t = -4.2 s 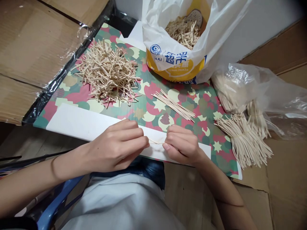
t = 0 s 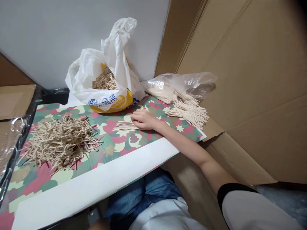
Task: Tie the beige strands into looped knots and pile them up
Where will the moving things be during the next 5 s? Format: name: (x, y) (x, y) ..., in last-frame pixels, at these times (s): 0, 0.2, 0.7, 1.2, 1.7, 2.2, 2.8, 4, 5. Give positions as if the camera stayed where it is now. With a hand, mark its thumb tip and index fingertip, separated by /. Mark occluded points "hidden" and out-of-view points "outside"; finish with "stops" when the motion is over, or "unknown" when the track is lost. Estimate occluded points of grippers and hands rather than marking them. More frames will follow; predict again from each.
beige strand: hidden hidden (129, 169) (127, 174) (125, 175) (126, 172) (124, 175) (130, 175) (133, 176)
right hand: (134, 120)/(135, 123) (135, 117)/(137, 119) (139, 164)/(142, 164) (133, 171)/(135, 170) (127, 178)/(128, 176) (128, 172)/(128, 178) (127, 176)/(129, 181) (132, 172)/(134, 175) (136, 175)/(140, 180)

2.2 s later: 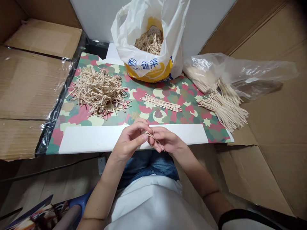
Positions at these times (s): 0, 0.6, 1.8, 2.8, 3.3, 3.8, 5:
beige strand: (152, 136) (150, 137) (155, 139) (154, 142) (154, 134) (154, 132) (156, 128)
left hand: (149, 137)/(151, 133) (146, 134)/(146, 134) (154, 142)/(155, 144) (152, 141)/(153, 143) (155, 136)/(153, 138) (157, 132)/(153, 137) (155, 130)/(155, 134)
right hand: (152, 136)/(150, 142) (152, 139)/(150, 144) (156, 138)/(156, 142) (158, 142)/(160, 148) (156, 135)/(161, 140) (155, 134)/(159, 135) (158, 130)/(161, 131)

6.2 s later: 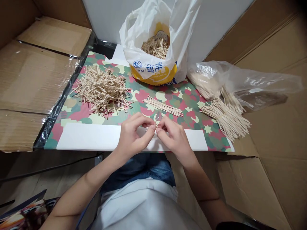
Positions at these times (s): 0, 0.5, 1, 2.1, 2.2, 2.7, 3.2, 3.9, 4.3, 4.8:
beige strand: (156, 127) (154, 123) (155, 127) (153, 141) (155, 138) (155, 131) (153, 130) (152, 130) (153, 132) (148, 132)
left hand: (154, 127)/(155, 127) (154, 124)/(154, 126) (154, 128)/(155, 128) (153, 140)/(150, 144) (155, 136)/(152, 143) (155, 132)/(158, 125) (154, 129)/(155, 132) (152, 127)/(156, 131) (153, 133)/(155, 133) (149, 132)/(150, 135)
right hand: (157, 128)/(160, 132) (156, 127)/(158, 131) (156, 127)/(159, 131) (155, 145)/(161, 147) (158, 141)/(162, 144) (158, 133)/(157, 139) (155, 134)/(151, 136) (150, 136)/(150, 140) (156, 136)/(156, 142) (154, 139)/(152, 146)

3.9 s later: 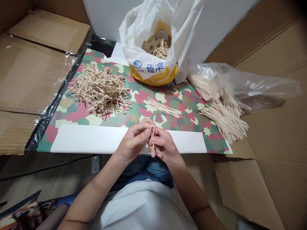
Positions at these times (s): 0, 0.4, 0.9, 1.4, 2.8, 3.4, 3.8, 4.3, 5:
beige strand: (153, 133) (153, 135) (148, 135) (155, 141) (147, 146) (147, 143) (150, 140) stops
left hand: (152, 131)/(156, 134) (153, 137)/(155, 136) (150, 136)/(150, 138) (153, 143)/(153, 145) (146, 142)/(148, 147) (149, 141)/(151, 144) (144, 138)/(146, 139) (149, 140)/(150, 144) (149, 144)/(149, 145)
right hand: (150, 140)/(149, 143) (156, 140)/(156, 146) (154, 143)/(152, 150) (170, 140)/(168, 145) (165, 139)/(155, 156) (150, 144)/(145, 146) (156, 146)/(156, 152) (148, 146)/(150, 151) (148, 144)/(154, 148)

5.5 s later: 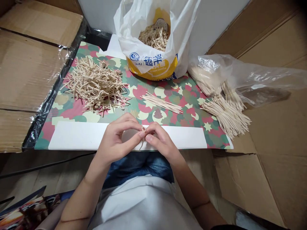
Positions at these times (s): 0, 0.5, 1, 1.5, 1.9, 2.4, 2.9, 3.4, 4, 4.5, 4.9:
beige strand: (143, 132) (144, 128) (144, 128) (146, 127) (144, 126) (146, 128) (143, 131) (144, 134) (146, 134) (149, 133) (151, 137)
left hand: (144, 134)/(147, 133) (145, 132)/(144, 131) (143, 132)/(144, 132) (145, 132)/(145, 132) (145, 127)/(146, 127) (146, 132)/(147, 133) (143, 134)/(146, 136) (143, 136)/(146, 140) (145, 137)/(148, 139) (148, 134)/(151, 134) (149, 145)/(148, 148)
right hand: (145, 137)/(145, 137) (146, 137)/(144, 142) (149, 135)/(146, 138) (147, 134)/(146, 136) (148, 130)/(143, 136) (146, 134)/(146, 142) (146, 139)/(142, 144) (146, 146)/(143, 151) (151, 139)/(143, 141) (147, 142)/(146, 145) (161, 136)/(153, 147)

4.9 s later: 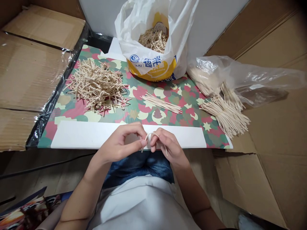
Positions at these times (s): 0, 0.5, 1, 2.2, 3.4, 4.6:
left hand: (148, 142)/(147, 146) (141, 140)/(142, 144) (149, 142)/(149, 137) (148, 136)/(149, 136) (150, 136)/(150, 138) (144, 134)/(142, 142)
right hand: (160, 134)/(152, 145) (161, 139)/(158, 147) (155, 139)/(152, 147) (148, 137)/(147, 145) (148, 144)/(147, 151) (152, 148)/(151, 155)

